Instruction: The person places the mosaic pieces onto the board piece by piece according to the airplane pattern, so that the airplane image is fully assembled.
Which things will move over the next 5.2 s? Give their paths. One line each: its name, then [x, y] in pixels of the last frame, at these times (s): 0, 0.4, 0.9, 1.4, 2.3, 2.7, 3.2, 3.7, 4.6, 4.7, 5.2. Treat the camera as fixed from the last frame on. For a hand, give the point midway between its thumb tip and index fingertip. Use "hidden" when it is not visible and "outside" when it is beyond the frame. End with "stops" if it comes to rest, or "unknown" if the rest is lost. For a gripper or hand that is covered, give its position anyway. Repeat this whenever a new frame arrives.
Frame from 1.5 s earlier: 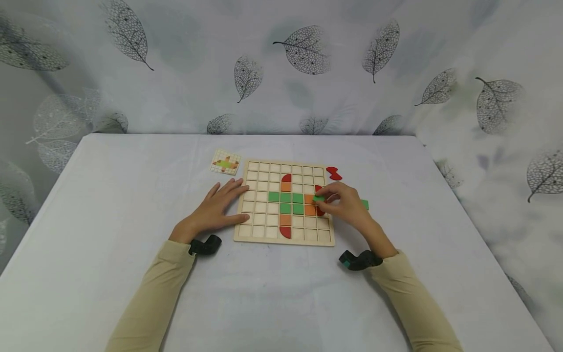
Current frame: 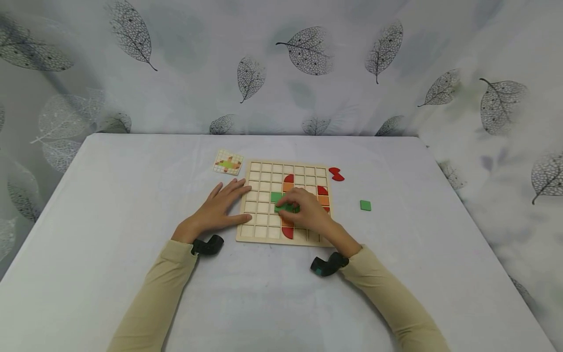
right hand: [280, 210] [277, 213] [278, 214] [285, 211] [311, 205] [326, 205] [342, 207] [358, 206] [365, 208] [365, 208] [357, 208]

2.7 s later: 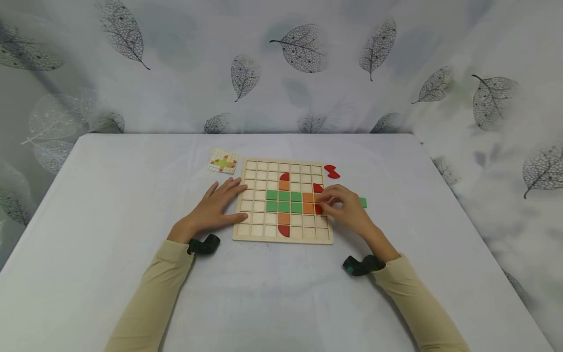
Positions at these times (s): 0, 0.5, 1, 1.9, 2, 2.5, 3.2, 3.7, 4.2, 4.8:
green square tile: [362, 202] [362, 202] [362, 202] [360, 205] [359, 205] [353, 205] [339, 204] [329, 205] [315, 207] [297, 209]
right hand: [322, 202] [338, 205] [353, 204] [361, 205] [360, 205] [353, 205] [338, 206] [328, 205] [314, 208] [297, 212]

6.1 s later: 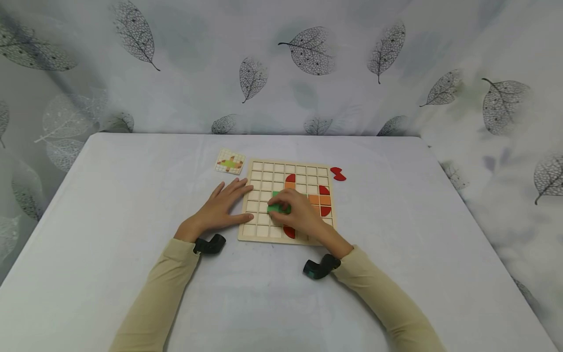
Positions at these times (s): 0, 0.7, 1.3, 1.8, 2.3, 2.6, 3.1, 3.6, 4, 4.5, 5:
right hand: [271, 210] [267, 211] [267, 210] [276, 205] [294, 194] [306, 192] [322, 185] [332, 181] [336, 181] [342, 183] [342, 187]

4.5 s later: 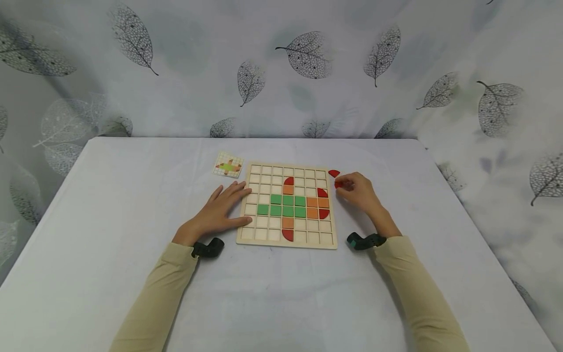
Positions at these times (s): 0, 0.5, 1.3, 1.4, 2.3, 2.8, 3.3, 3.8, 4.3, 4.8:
red quarter-circle tile: [339, 184] [338, 188] [326, 187] [324, 188] [301, 194] [290, 195] [278, 197] [269, 198] [264, 199] [264, 199]
right hand: [340, 186] [340, 189] [328, 188] [325, 188] [302, 195] [290, 198] [278, 199] [269, 198] [268, 198] [275, 194]

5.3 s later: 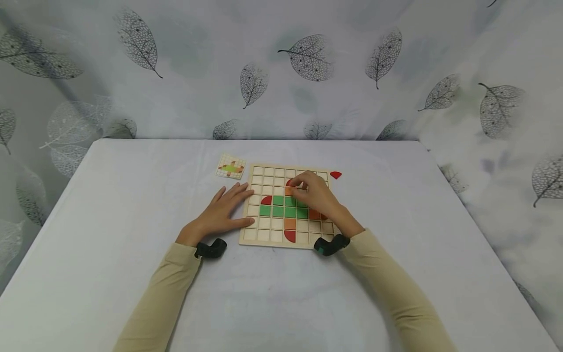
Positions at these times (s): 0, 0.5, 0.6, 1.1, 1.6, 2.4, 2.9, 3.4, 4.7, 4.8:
red quarter-circle tile: [335, 175] [335, 175] [335, 175] [336, 175] [336, 175] [338, 176] [335, 176] [328, 179] [297, 192] [294, 193]
right hand: [293, 189] [311, 184] [314, 182] [330, 177] [335, 176] [338, 178] [336, 177] [328, 180] [298, 194] [295, 196]

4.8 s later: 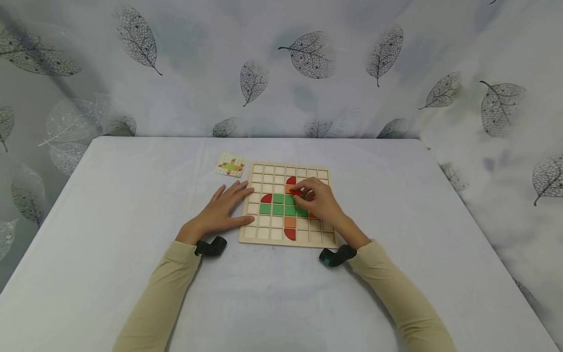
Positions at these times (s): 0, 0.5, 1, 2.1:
red quarter-circle tile: [295, 192] [284, 197] [271, 201] [252, 209]
right hand: [295, 194] [284, 199] [270, 205] [255, 212]

